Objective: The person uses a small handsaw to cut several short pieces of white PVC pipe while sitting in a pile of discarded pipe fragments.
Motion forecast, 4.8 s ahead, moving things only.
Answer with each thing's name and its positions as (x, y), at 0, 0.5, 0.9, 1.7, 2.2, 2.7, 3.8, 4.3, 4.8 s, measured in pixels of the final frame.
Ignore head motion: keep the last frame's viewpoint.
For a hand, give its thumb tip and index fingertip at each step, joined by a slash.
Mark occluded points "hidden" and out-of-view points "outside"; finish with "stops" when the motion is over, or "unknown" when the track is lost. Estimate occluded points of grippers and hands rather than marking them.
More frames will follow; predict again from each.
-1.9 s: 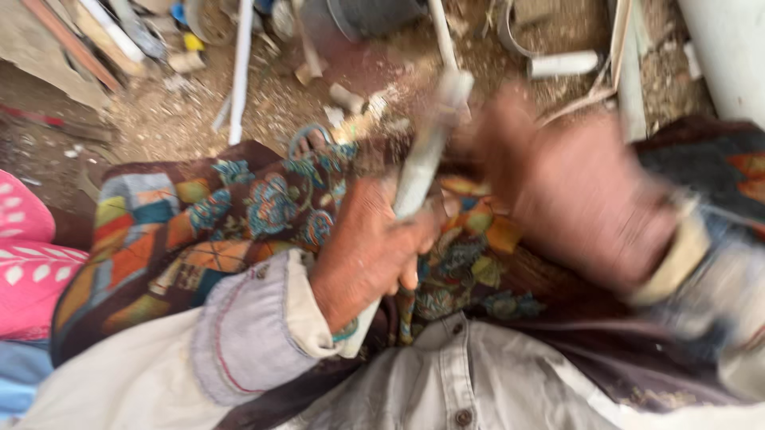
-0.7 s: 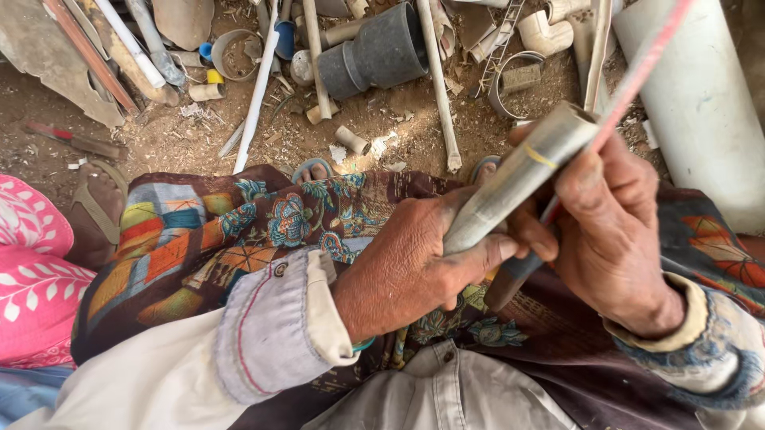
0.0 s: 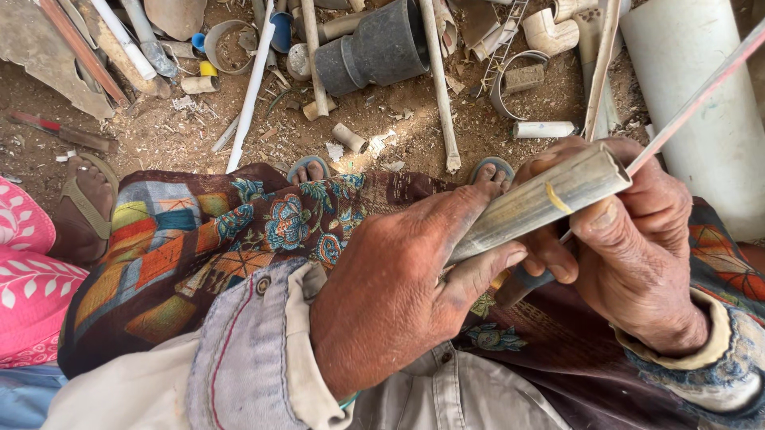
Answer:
short grey-white PVC pipe: (484, 233) (478, 222) (526, 76) (292, 91) (262, 10) (245, 12) (260, 68) (255, 66) (260, 49)
red-bladed handsaw with wooden handle: (633, 167) (614, 175) (628, 110) (384, 127) (394, 185) (364, 192) (322, 133) (330, 124) (335, 111)
left hand: (520, 266)/(495, 189) (501, 244)/(487, 183) (385, 162)/(387, 90) (187, 49)/(214, 37) outside outside (215, 29)/(241, 53) (178, 39)/(211, 46) (195, 35)/(232, 31)
right hand: (598, 207)/(559, 168) (594, 186)/(549, 156) (690, 28)/(644, 66) (384, 81)/(379, 98) (385, 167)/(377, 176) (355, 192)/(357, 185) (333, 158)/(334, 156) (330, 137)/(333, 143) (335, 135)/(336, 134)

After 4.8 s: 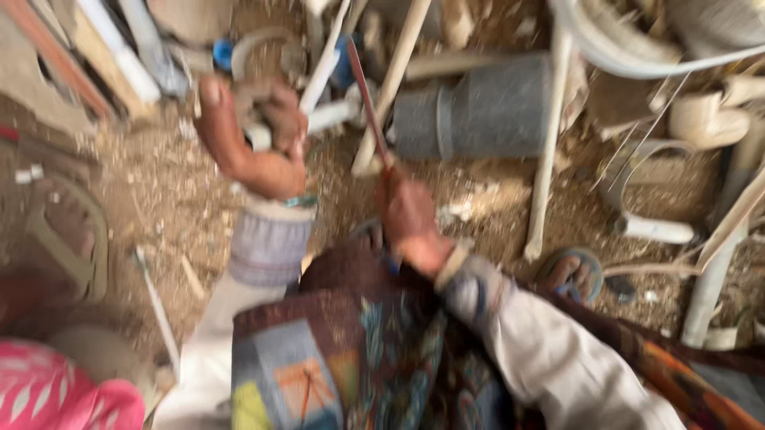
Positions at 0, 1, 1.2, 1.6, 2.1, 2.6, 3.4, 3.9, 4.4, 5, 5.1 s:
short grey-white PVC pipe: (305, 122) (296, 119) (301, 109) (308, 113) (284, 112) (328, 148) (360, 122) (323, 127) (361, 74) (254, 127) (240, 143)
red-bladed handsaw with wooden handle: (382, 149) (384, 166) (401, 180) (401, 181) (383, 173) (407, 174) (407, 162) (449, 158) (510, 130) (462, 133) (458, 143)
round white plastic cap fitting: (362, 105) (362, 105) (362, 105) (362, 105) (362, 105) (362, 105) (362, 105) (362, 105) (367, 83) (305, 141) (294, 156)
left hand: (209, 105)/(266, 96) (178, 92)/(254, 92) (225, 84)/(266, 82) (236, 85)/(276, 97) (177, 90)/(239, 92) (301, 175)/(315, 174) (356, 164)/(345, 168) (334, 167)/(326, 156) (375, 87)/(354, 60) (304, 147)/(291, 131) (297, 161)/(284, 146)
right hand: (380, 181)/(380, 177) (381, 187)/(380, 196) (397, 203)/(401, 206) (386, 209)/(406, 178) (391, 199)/(388, 194) (402, 192)/(397, 199) (417, 194)/(422, 194) (432, 198)/(449, 183) (467, 150)/(477, 139) (414, 186)/(427, 181) (410, 189)/(423, 185)

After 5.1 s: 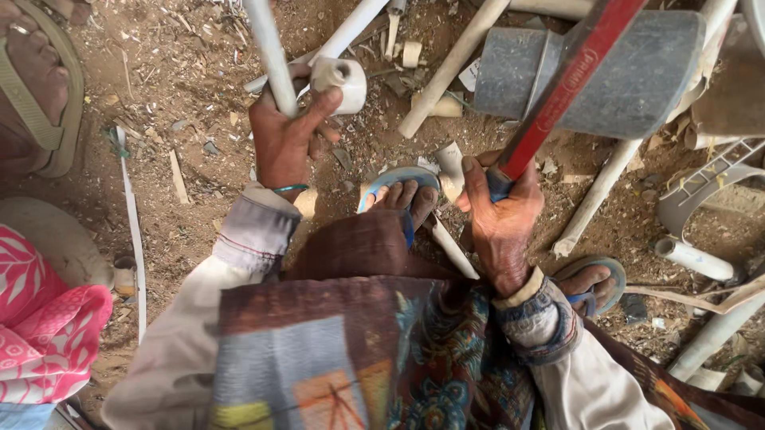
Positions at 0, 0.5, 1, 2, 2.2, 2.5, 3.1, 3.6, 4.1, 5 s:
short grey-white PVC pipe: (269, 48) (347, 58) (363, 91) (364, 104) (360, 114) (365, 116) (360, 115) (369, 115) (363, 119) (364, 103)
red-bladed handsaw with wooden handle: (544, 119) (468, 164) (434, 155) (382, 141) (379, 145) (375, 152) (368, 166) (429, 91) (423, 129) (380, 158)
round white plastic cap fitting: (338, 85) (367, 92) stops
left hand: (336, 92)/(321, 68) (346, 115)/(335, 109) (349, 137)/(339, 149) (352, 148)/(341, 138) (349, 158)/(342, 156) (353, 160)/(346, 164) (350, 150)/(338, 146) (355, 159)/(347, 166) (349, 168)/(336, 160) (342, 171)/(336, 156)
right hand: (467, 161)/(483, 159) (440, 198)/(442, 225) (439, 153)/(445, 130) (414, 155)/(421, 141) (425, 149)/(437, 133) (408, 167)/(427, 163) (405, 166)/(410, 155) (435, 146)/(453, 138) (441, 178)/(442, 165) (414, 189)/(419, 172)

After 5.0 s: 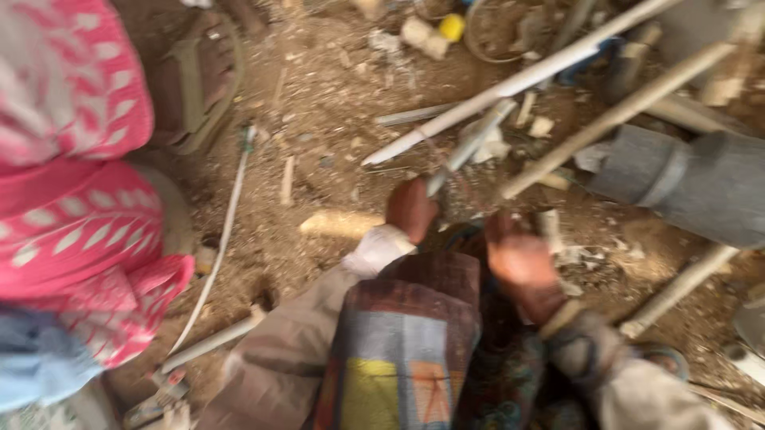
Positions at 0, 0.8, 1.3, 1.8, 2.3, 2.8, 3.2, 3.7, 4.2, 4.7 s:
short grey-white PVC pipe: (470, 146) (461, 142) (461, 147) (463, 144) (460, 154) (462, 154) (455, 162) (456, 173) (444, 200) (453, 132)
red-bladed handsaw with wooden handle: (472, 197) (507, 164) (485, 195) (469, 206) (488, 190) (527, 162) (475, 200) (483, 196) stops
left hand: (433, 201)/(431, 187) (430, 195)/(424, 181) (426, 195)/(425, 182) (430, 193)/(424, 173) (458, 196)/(448, 212) (431, 206)/(423, 192) (439, 201)/(431, 209) (452, 216)/(438, 221) (438, 222)/(444, 205) (428, 186)/(422, 163)
right hand: (499, 232)/(507, 218) (513, 216)/(525, 202) (501, 211)/(517, 218) (516, 191)/(524, 182) (521, 207)/(523, 203) (532, 202)/(541, 207) (501, 205)/(510, 200) (503, 195)/(514, 202) (502, 215)/(510, 205) (498, 212)/(502, 214)

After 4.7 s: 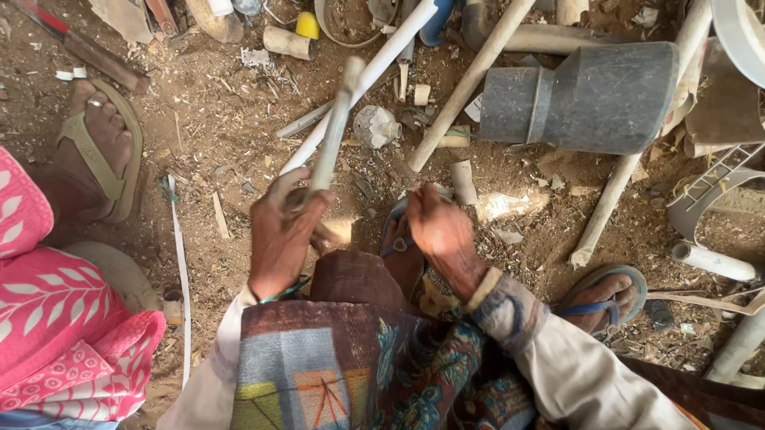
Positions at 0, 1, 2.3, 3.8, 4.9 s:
short grey-white PVC pipe: (331, 137) (326, 143) (299, 142) hidden hidden
red-bladed handsaw with wooden handle: (399, 183) (390, 187) (374, 181) outside hidden
left hand: (322, 193)/(315, 173) (327, 116)/(335, 106) (283, 118)/(288, 110) unknown
right hand: (414, 197)/(420, 197) (387, 209)/(399, 209) (373, 201)/(382, 198) outside outside

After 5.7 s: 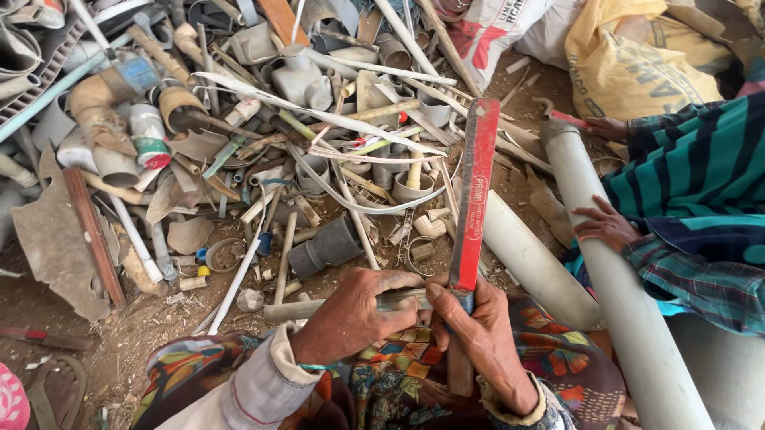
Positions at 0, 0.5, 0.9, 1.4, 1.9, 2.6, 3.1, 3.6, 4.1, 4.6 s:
short grey-white PVC pipe: (359, 305) (337, 315) (364, 265) (356, 316) (355, 326) (361, 316) (367, 344) (364, 345) (373, 336) (378, 359)
red-bladed handsaw with wooden handle: (469, 245) (444, 250) (421, 244) (396, 278) (394, 285) (393, 282) (394, 291) (394, 300) (425, 265) (428, 265)
left hand: (409, 308)/(416, 292) (401, 294)/(406, 281) (375, 274)/(366, 261) (387, 272)/(386, 273) (379, 291)/(376, 295) (385, 300)/(377, 298) (380, 338)/(387, 309) (387, 316)/(375, 308) (399, 307)/(397, 301) (406, 326)/(402, 319)
right hand: (438, 290)/(428, 284) (419, 283)/(416, 286) (423, 268)/(429, 272) (405, 300)/(410, 292) (405, 300)/(414, 301) (407, 298)/(417, 298) (408, 313)/(420, 309) (405, 316)/(416, 317) (423, 284)/(430, 291) (426, 284)/(438, 285)

